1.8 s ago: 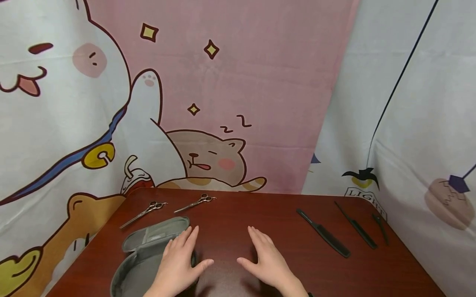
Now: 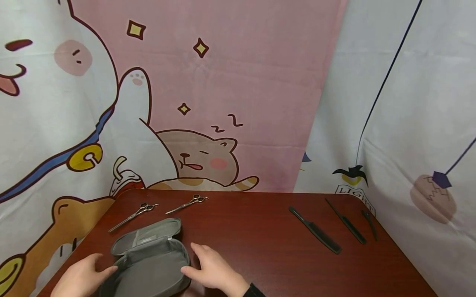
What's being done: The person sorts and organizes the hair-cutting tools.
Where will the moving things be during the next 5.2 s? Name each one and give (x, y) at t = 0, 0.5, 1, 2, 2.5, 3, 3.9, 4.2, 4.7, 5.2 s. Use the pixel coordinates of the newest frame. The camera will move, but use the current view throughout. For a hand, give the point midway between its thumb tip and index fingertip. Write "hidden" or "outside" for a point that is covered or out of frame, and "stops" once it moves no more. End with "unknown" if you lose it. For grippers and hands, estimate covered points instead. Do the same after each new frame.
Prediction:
grey zippered case: (147, 262) (147, 262) (154, 261) (213, 245) (238, 236) (243, 240) (244, 245) stops
right hand: (188, 259) (184, 262) (190, 261) (247, 240) (271, 237) (279, 241) (279, 247) stops

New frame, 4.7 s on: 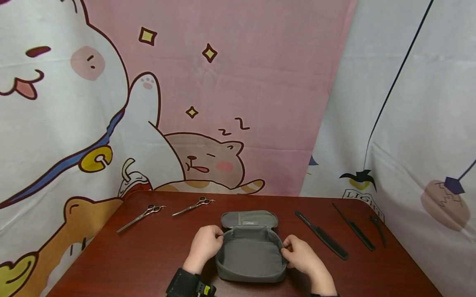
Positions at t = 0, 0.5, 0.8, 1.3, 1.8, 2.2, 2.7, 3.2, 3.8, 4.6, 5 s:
left hand: (225, 239) (226, 236) (214, 222) (200, 206) (191, 212) (189, 212) (188, 215) (185, 214) (185, 213) (186, 218) (190, 221)

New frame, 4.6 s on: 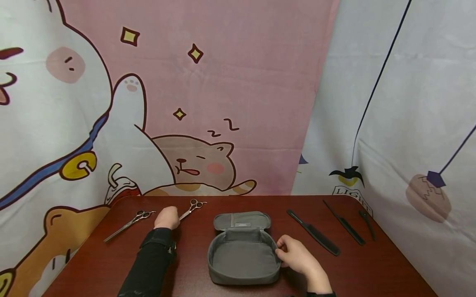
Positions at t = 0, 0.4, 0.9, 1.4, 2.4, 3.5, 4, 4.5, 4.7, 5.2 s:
silver hair scissors: (186, 214) (189, 215) (192, 212) (204, 200) (247, 218) (258, 224) (262, 227) (259, 227) (254, 229) (248, 234)
left hand: (177, 222) (181, 225) (189, 223) (203, 211) (244, 236) (255, 245) (253, 237) (245, 225) stops
right hand: (279, 252) (279, 252) (278, 252) (280, 225) (265, 218) (260, 225) (263, 224) (259, 229) (255, 233) (251, 240)

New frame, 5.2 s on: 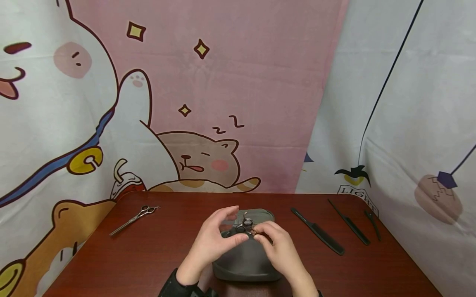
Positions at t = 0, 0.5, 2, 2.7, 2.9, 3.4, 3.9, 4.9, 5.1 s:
silver hair scissors: (252, 232) (250, 234) (243, 234) (220, 217) (215, 214) (206, 214) stops
left hand: (246, 222) (246, 228) (231, 226) (204, 212) (199, 210) (191, 211) (190, 212) (194, 210) (193, 210)
right hand: (255, 237) (253, 241) (255, 234) (267, 227) (270, 226) (272, 225) (279, 226) (287, 216) (285, 215)

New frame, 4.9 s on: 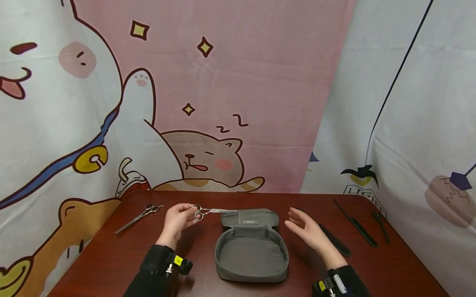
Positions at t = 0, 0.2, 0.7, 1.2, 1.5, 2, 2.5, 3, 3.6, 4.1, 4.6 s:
silver hair scissors: (213, 211) (213, 211) (213, 211) (213, 211) (215, 207) (215, 205) (222, 204) (230, 201) (236, 199) (241, 200) (245, 202)
left hand: (197, 209) (197, 209) (198, 209) (198, 209) (198, 207) (199, 207) (207, 207) (215, 203) (221, 200) (226, 199) (231, 198)
right hand: (291, 216) (289, 215) (281, 217) (279, 218) (279, 216) (279, 211) stops

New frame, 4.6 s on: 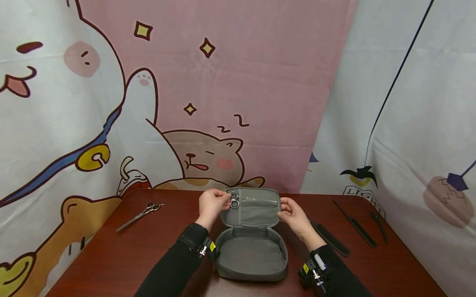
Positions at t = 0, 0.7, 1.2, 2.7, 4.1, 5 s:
left hand: (232, 197) (229, 202) (227, 219) (223, 238) (195, 226) (155, 214)
right hand: (281, 208) (280, 209) (281, 209) (280, 217) (286, 221) (283, 229)

